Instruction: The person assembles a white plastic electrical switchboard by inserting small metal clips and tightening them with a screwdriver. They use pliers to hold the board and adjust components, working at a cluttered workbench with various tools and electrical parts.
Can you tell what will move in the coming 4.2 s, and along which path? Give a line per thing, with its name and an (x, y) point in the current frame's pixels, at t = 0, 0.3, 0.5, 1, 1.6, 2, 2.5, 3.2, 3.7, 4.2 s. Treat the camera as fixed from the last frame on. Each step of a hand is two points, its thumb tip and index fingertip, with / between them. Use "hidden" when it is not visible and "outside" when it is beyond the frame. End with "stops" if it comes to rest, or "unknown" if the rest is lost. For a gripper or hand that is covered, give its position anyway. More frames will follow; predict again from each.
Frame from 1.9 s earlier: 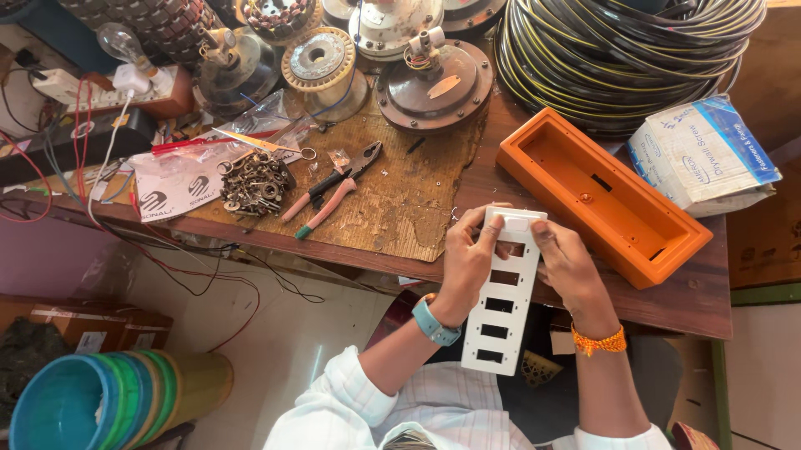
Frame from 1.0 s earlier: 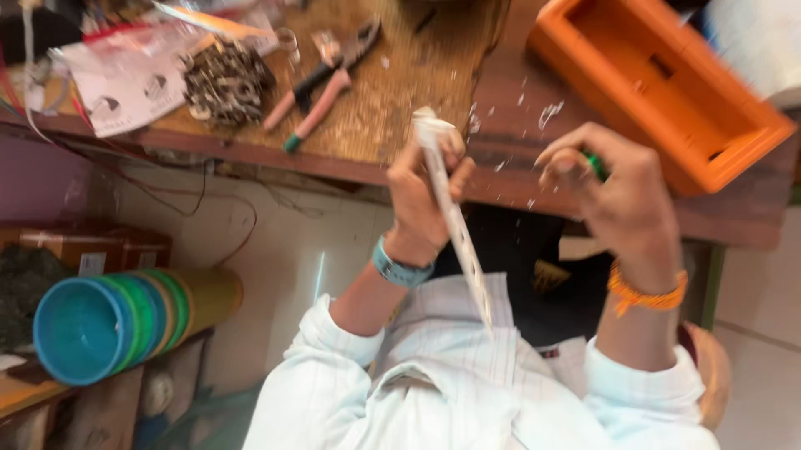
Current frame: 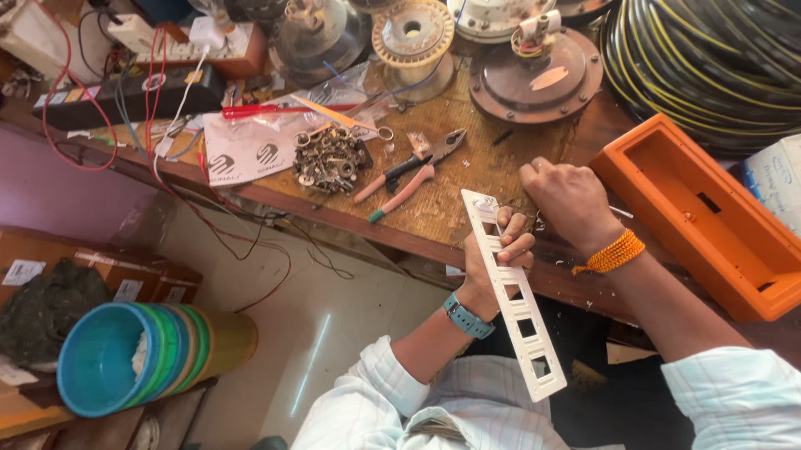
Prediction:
white plastic switchboard plate: (513, 295) (524, 289) (520, 292) (522, 298) (534, 300) (546, 300) (546, 301) (553, 303) stops
green-handled screwdriver: (616, 210) (618, 202) (621, 194) (628, 184) hidden hidden hidden hidden hidden hidden
left hand: (500, 212)/(501, 222) (514, 207)/(515, 216) (516, 209)/(520, 218) (512, 207)/(525, 221) (529, 223)/(563, 202) (538, 234)/(576, 201) (545, 221)/(571, 198) (546, 219)/(569, 199) (547, 219)/(572, 204) (546, 218)/(570, 214)
right hand: (542, 180)/(541, 180) (538, 194)/(541, 189) (540, 191)/(541, 185) (548, 192)/(546, 179) (562, 227)/(568, 214) (567, 221)/(573, 209) (573, 220)/(579, 208) (574, 224)/(582, 209) (577, 221)/(580, 209) (580, 227)/(579, 211)

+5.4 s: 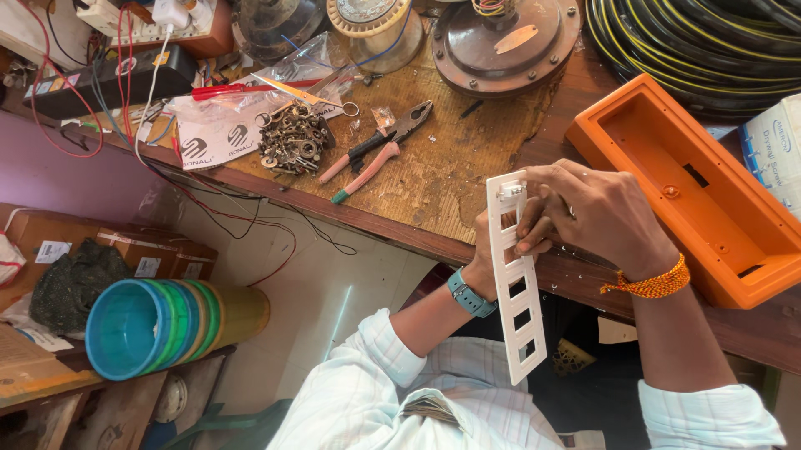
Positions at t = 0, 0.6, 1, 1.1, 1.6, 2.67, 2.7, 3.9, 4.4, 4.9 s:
white plastic switchboard plate: (516, 275) (516, 276) (518, 276) (517, 276) (514, 270) (485, 254) (488, 255) (515, 285) (522, 287) (517, 273)
green-handled screwdriver: hidden hidden hidden hidden (584, 175) (613, 164) (611, 173) (610, 241) (585, 227) (569, 212)
left hand: (514, 191)/(529, 197) (513, 189)/(529, 195) (514, 189)/(538, 168) (513, 189)/(538, 168) (496, 173)/(515, 161) (513, 218)/(514, 189) (516, 219)/(517, 190) (559, 239)/(560, 214) (559, 240)/(561, 214) (554, 225)/(556, 184)
right hand: (544, 194)/(537, 183) (545, 196)/(536, 187) (547, 196)/(538, 189) (548, 194)/(536, 184) (561, 169)/(558, 141) (606, 176)/(675, 122) (602, 184)/(671, 129) (588, 227)/(619, 221) (571, 229)/(577, 198) (560, 224)/(553, 185)

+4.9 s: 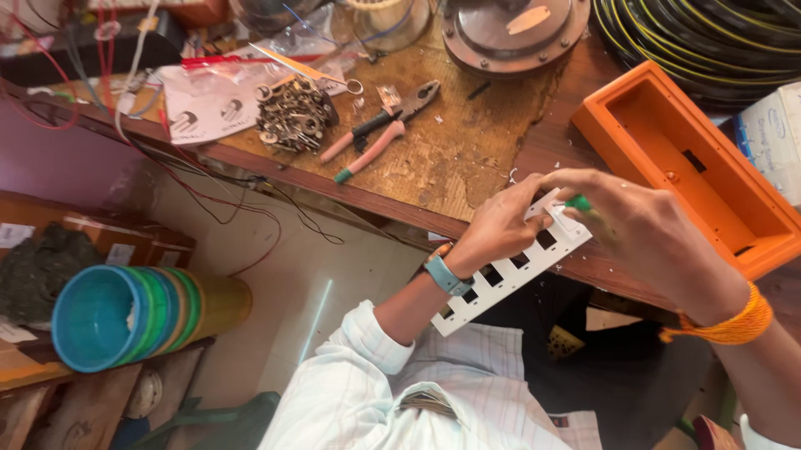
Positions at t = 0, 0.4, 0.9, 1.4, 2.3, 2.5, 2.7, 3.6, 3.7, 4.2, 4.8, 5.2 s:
white plastic switchboard plate: (513, 266) (516, 266) (520, 268) (518, 266) (520, 265) (518, 264) (520, 283) (550, 303) (551, 293) (768, 378) (738, 338) (684, 349)
green-handled screwdriver: (576, 202) (590, 188) (600, 190) (585, 199) (611, 202) (679, 231) hidden hidden hidden (726, 315) (668, 300) (630, 313)
pink-handled pliers: (382, 129) (382, 129) (382, 129) (382, 129) (382, 129) (382, 129) (382, 129) (382, 129) (382, 129) (385, 131) (429, 171) (450, 214)
left hand: (551, 218)/(553, 177) (551, 220)/(551, 147) (551, 221)/(548, 144) (548, 214)/(539, 154) (552, 213)/(524, 137) (543, 210)/(509, 136) (541, 211)/(508, 141) (579, 250)/(572, 176) (559, 234)/(546, 157) (385, 164)/(377, 108) (424, 197)/(441, 170) (472, 235)/(462, 225)
right hand: (565, 215)/(561, 175) (573, 206)/(579, 155) (573, 208)/(584, 162) (564, 213)/(562, 156) (589, 204)/(623, 181) (628, 222)/(645, 204) (554, 245)/(573, 191) (583, 231)/(582, 195) (607, 230)/(609, 202) (763, 290)/(762, 319) (769, 257)/(752, 267) (707, 225)/(696, 214)

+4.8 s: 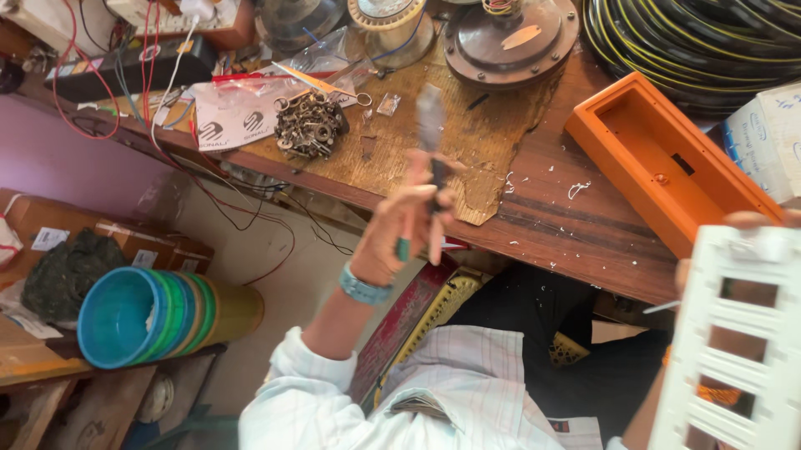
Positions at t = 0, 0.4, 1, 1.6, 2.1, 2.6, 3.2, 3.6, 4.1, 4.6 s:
white plastic switchboard plate: (736, 344) (678, 351) (618, 277) (577, 271) (596, 278) (533, 273) (528, 284) (525, 270) (508, 277) (505, 279)
green-handled screwdriver: (666, 306) (625, 315) (579, 255) (596, 196) (587, 197) (561, 202) (567, 215) (649, 238) (626, 213) (601, 208)
pink-handled pliers: (428, 169) (443, 205) (487, 181) (481, 173) (465, 169) (453, 175) (458, 186) (469, 185) stops
left hand: (425, 195)/(443, 172) (466, 228)/(459, 220) (490, 198)/(470, 175) (472, 191)/(480, 131) (462, 185)/(454, 123) (454, 191)/(457, 129) (475, 197)/(455, 171) (463, 193)/(457, 174) (458, 192)/(455, 173) (457, 195)/(457, 173)
right hand: (763, 263)/(749, 273) (698, 229)/(688, 220) (590, 193)/(589, 156) (568, 177)/(587, 144) (553, 184)/(565, 152) (537, 184)/(546, 162) (537, 202)/(545, 183) (692, 175)/(668, 176) (614, 217)/(613, 200) (595, 210)/(605, 198)

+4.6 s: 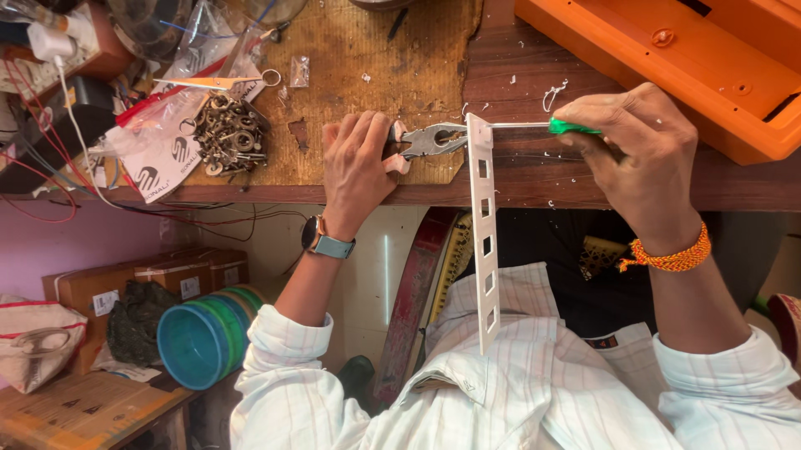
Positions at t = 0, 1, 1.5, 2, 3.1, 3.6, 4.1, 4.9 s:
white plastic switchboard plate: (484, 231) (485, 229) (483, 231) (480, 234) (494, 235) (608, 89) (547, 74) (522, 82)
green-handled screwdriver: (561, 126) (549, 117) (535, 125) (509, 133) (454, 240) hidden hidden hidden
pink-handled pliers: (403, 141) (405, 140) (399, 145) (403, 145) (405, 140) (363, 98) (348, 120) (343, 162)
left hand: (399, 154)/(385, 133) (398, 150)/(388, 133) (396, 150)/(383, 132) (395, 158)/(386, 129) (399, 154)/(386, 128) (375, 125)/(359, 100) (350, 155)/(343, 103) (338, 185)/(311, 123)
right hand: (555, 129)/(561, 113) (554, 123)/(546, 104) (556, 127)/(537, 112) (551, 133)/(509, 119) (489, 220)/(462, 214) (660, 120)/(614, 110) (566, 107)/(527, 110) (516, 103)/(477, 83)

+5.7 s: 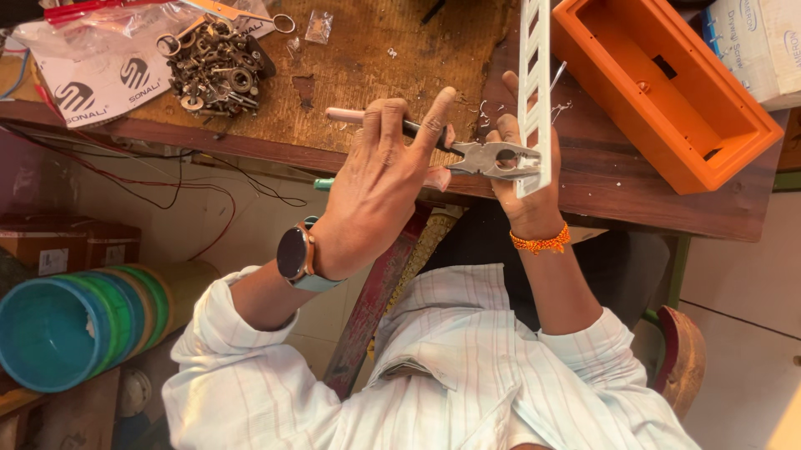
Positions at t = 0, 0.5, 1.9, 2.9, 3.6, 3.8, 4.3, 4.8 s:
white plastic switchboard plate: (534, 87) (529, 79) (515, 89) (517, 76) (517, 73) (518, 70) (526, 37) (523, 34)
green-handled screwdriver: (558, 75) (559, 81) (605, 168) (580, 152) (582, 151) (586, 141) (590, 145) (553, 141)
pink-handled pliers: (444, 155) (438, 151) (427, 135) stops
left hand: (405, 166)/(445, 87) (408, 150)/(424, 118) (409, 140)/(418, 114) (411, 141)/(422, 108) (410, 141)/(417, 110) (409, 139)/(417, 112) (420, 141)/(417, 111) (422, 137)/(418, 110)
right hand: (534, 104)/(506, 73) (535, 99)/(506, 83) (590, 169)/(603, 157) (579, 150)/(582, 136) (607, 155)/(583, 133) (614, 142)/(569, 131) (591, 157)/(568, 129) (596, 145)/(565, 125)

